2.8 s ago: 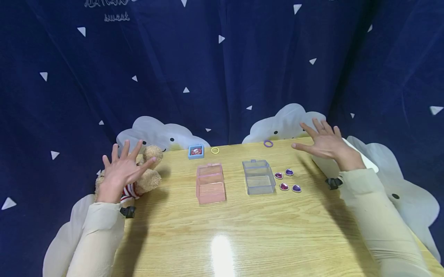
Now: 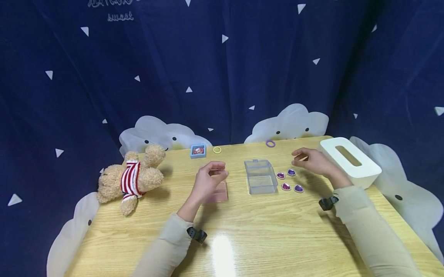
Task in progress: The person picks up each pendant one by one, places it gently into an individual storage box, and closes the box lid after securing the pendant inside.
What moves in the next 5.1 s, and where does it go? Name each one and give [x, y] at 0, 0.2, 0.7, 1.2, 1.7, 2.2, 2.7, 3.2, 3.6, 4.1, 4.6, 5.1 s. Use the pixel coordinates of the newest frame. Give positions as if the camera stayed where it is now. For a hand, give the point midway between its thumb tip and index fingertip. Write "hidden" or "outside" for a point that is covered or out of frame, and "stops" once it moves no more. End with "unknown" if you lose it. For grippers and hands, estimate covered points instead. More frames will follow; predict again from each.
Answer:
purple heart pendant: [291, 172] [291, 172] [291, 172] [291, 172] [291, 172] [291, 173] [291, 170] [284, 168] [275, 169] [268, 173] [266, 178] [263, 183]
left hand: [228, 169] [236, 173] [246, 178] [248, 179] [251, 180] [253, 179] stops
right hand: [294, 159] [293, 161] [294, 167] [293, 170] [291, 172] [291, 173] [292, 171] [286, 168] [276, 169] [270, 174] [266, 180] [265, 181]

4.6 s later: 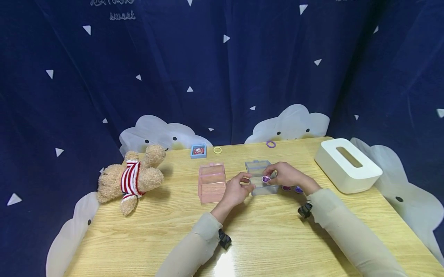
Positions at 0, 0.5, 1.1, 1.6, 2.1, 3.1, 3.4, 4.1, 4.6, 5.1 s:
purple heart pendant: [299, 190] [299, 190] [299, 190] [299, 190] [299, 190] [299, 189] [299, 189] [296, 182] [288, 173] [275, 171]
right hand: [267, 181] [266, 182] [271, 176] [284, 172] [294, 178] [300, 190] [300, 190] [297, 183] [289, 174] [276, 172]

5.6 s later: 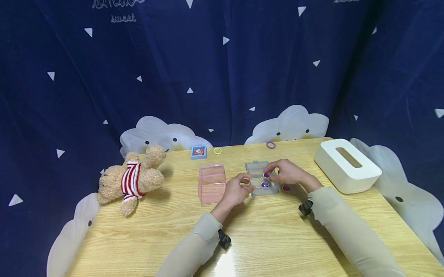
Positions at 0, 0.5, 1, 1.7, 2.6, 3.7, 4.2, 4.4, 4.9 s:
left hand: [255, 181] [255, 182] [255, 181] [251, 179] [219, 177] [204, 187] stops
right hand: [268, 176] [266, 181] [266, 181] [274, 169] [281, 166] [282, 175] [282, 177] [282, 177] [283, 173]

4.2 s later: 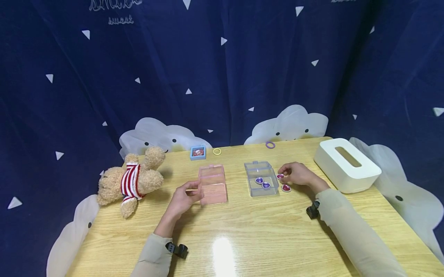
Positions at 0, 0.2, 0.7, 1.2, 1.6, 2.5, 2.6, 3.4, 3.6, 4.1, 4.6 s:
magenta heart pendant: [280, 176] [281, 176] [281, 172] [277, 167] [267, 168] [236, 173] [232, 173] [218, 186] [216, 187] [216, 192] [219, 195]
right hand: [281, 177] [282, 177] [282, 173] [278, 169] [268, 169] [238, 174] [234, 175] [219, 188] stops

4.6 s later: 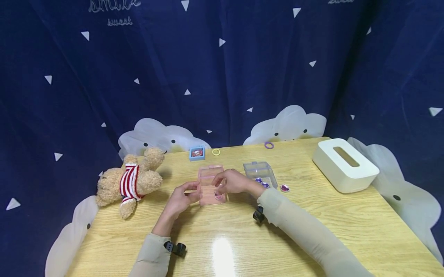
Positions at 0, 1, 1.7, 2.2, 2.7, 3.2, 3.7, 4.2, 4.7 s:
magenta heart pendant: [284, 188] [284, 188] [284, 188] [284, 188] [285, 188] [285, 188] [287, 182] [280, 174] [261, 171]
right hand: [217, 189] [246, 174] [276, 170] [284, 181] [285, 189] [286, 189] [287, 183] [282, 175] [263, 173]

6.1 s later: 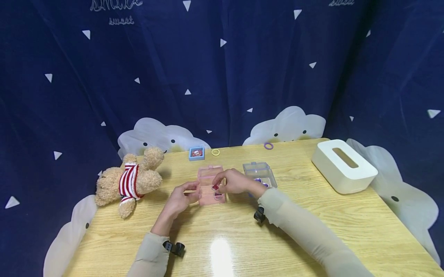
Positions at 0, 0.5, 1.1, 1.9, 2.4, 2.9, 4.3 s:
magenta heart pendant: [215, 187] [213, 190] [210, 196] stops
right hand: [218, 189] [215, 192] [216, 191] [220, 178] [223, 171] [223, 171] [224, 165]

